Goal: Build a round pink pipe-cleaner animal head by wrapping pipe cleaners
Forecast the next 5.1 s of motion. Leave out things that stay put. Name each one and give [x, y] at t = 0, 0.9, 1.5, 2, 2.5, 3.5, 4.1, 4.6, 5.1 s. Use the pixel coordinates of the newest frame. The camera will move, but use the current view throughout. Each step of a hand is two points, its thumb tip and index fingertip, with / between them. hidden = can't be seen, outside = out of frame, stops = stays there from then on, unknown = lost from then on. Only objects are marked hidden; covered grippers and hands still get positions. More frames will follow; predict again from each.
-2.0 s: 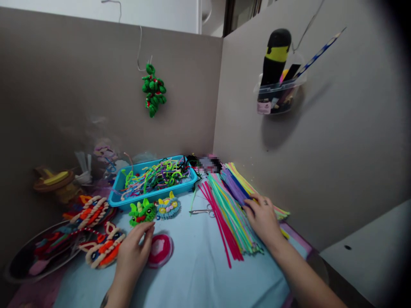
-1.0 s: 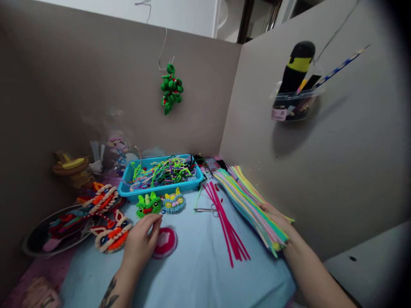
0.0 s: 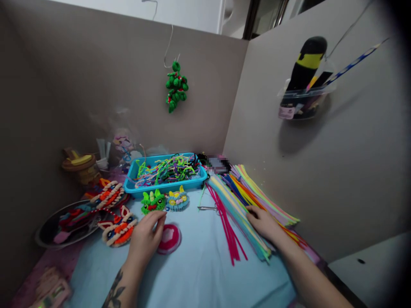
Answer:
peach pipe cleaner: hidden hidden hidden hidden hidden hidden hidden [263, 179] [294, 180]
bundle of multicolored pipe cleaners: [248, 213] [257, 211] [254, 220] stops
bunch of magenta pipe cleaners: [226, 222] [230, 211] [235, 224] stops
right hand: [249, 213]/[244, 209] [237, 221]/[232, 214] [282, 159]/[273, 156] [261, 117]/[244, 116] [196, 155]/[195, 152] [236, 200]/[232, 202] [237, 202]/[237, 206] [267, 174]/[272, 175] [297, 177]/[296, 176]

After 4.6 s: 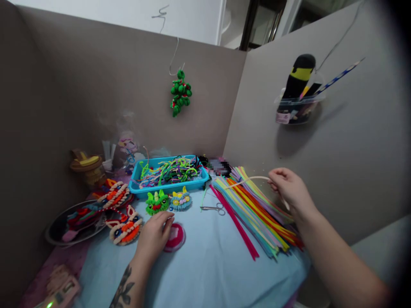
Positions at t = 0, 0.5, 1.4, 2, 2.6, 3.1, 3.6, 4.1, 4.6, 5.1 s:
peach pipe cleaner: [263, 178] [291, 178] [228, 203] [156, 212] [152, 216] [160, 212] [152, 296] outside outside [131, 304]
bundle of multicolored pipe cleaners: [256, 212] [256, 212] [256, 212] [256, 212] [256, 212] [256, 212] [256, 212] [256, 212] [256, 212] [286, 213]
left hand: [172, 219]/[174, 217] [173, 219]/[175, 217] [173, 220]/[176, 218] [173, 215]/[175, 219] [163, 211]/[165, 212] [113, 222]/[110, 222] [183, 235]/[183, 225] [153, 253]/[153, 250] [170, 263]/[173, 258] [171, 263]/[174, 257]
right hand: [267, 173]/[272, 175] [294, 176]/[293, 175] [230, 205]/[229, 212] [186, 217]/[184, 222] [197, 209]/[192, 213] [201, 201]/[196, 204] [188, 225]/[183, 230] [219, 190]/[214, 189] [216, 201]/[212, 196] [222, 196]/[220, 185]

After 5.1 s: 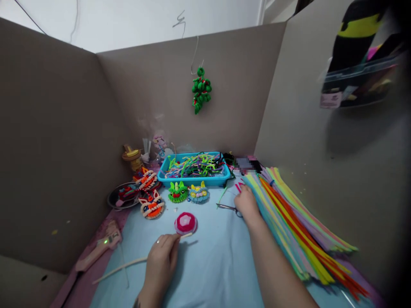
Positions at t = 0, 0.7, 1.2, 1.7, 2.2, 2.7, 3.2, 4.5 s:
peach pipe cleaner: [145, 259] [142, 257] [141, 258] [143, 257] [156, 231] [165, 222] [165, 222] [162, 218]
short pale pink pipe cleaner: hidden hidden hidden hidden [191, 186] [190, 203] [188, 204] [196, 207]
bundle of multicolored pipe cleaners: [294, 224] [305, 222] [301, 221] [286, 225] stops
left hand: [178, 242]/[181, 239] [175, 244]/[179, 240] [175, 247]/[180, 242] [175, 248]/[180, 243] [186, 197]/[193, 192] [197, 207]/[198, 211] [197, 208]/[200, 209] [194, 209]/[195, 210]
right hand: [241, 196]/[241, 184] [259, 202]/[255, 200] [251, 196]/[250, 195] [248, 207]/[246, 210] [205, 198]/[200, 194] [200, 209]/[200, 207] [202, 207]/[197, 204] [203, 212]/[194, 211]

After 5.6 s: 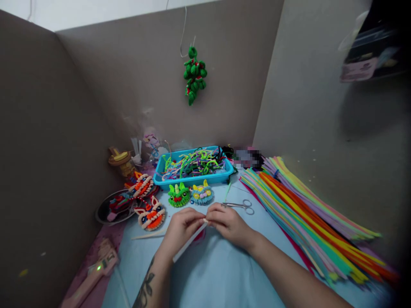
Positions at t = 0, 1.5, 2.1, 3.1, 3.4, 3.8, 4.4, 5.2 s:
short pale pink pipe cleaner: [190, 241] [191, 207] [192, 209] [191, 202] [190, 201] [190, 205] [189, 209] [191, 204]
left hand: [205, 221]/[208, 221] [203, 211]/[203, 216] [202, 213]/[206, 215] [202, 212]/[204, 214] [203, 212]/[205, 215] [207, 213]/[207, 215] [202, 210]/[203, 210] [202, 212]/[205, 213]
right hand: [209, 221]/[205, 225] [209, 215]/[207, 215] [207, 213]/[207, 215] [210, 209]/[209, 213] [212, 207]/[210, 212] [212, 210]/[210, 212] [212, 214]/[206, 209] [212, 207]/[211, 213]

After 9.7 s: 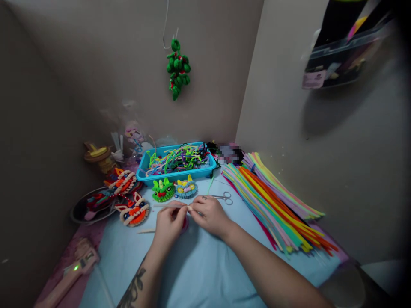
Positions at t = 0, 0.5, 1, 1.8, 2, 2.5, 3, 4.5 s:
peach pipe cleaner: [150, 232] [146, 234] [147, 234] [146, 234] [147, 232] [150, 233] [151, 232] [186, 204]
short pale pink pipe cleaner: [171, 206] [169, 204] [173, 210] [172, 206] [176, 192] [175, 196] [179, 203] [179, 193]
right hand: [191, 211]/[188, 213] [192, 205]/[189, 212] [190, 211]/[192, 216] [189, 209]/[187, 214] [191, 202]/[193, 208] [193, 200]/[193, 205] [197, 204]/[196, 209] [195, 199]/[193, 203]

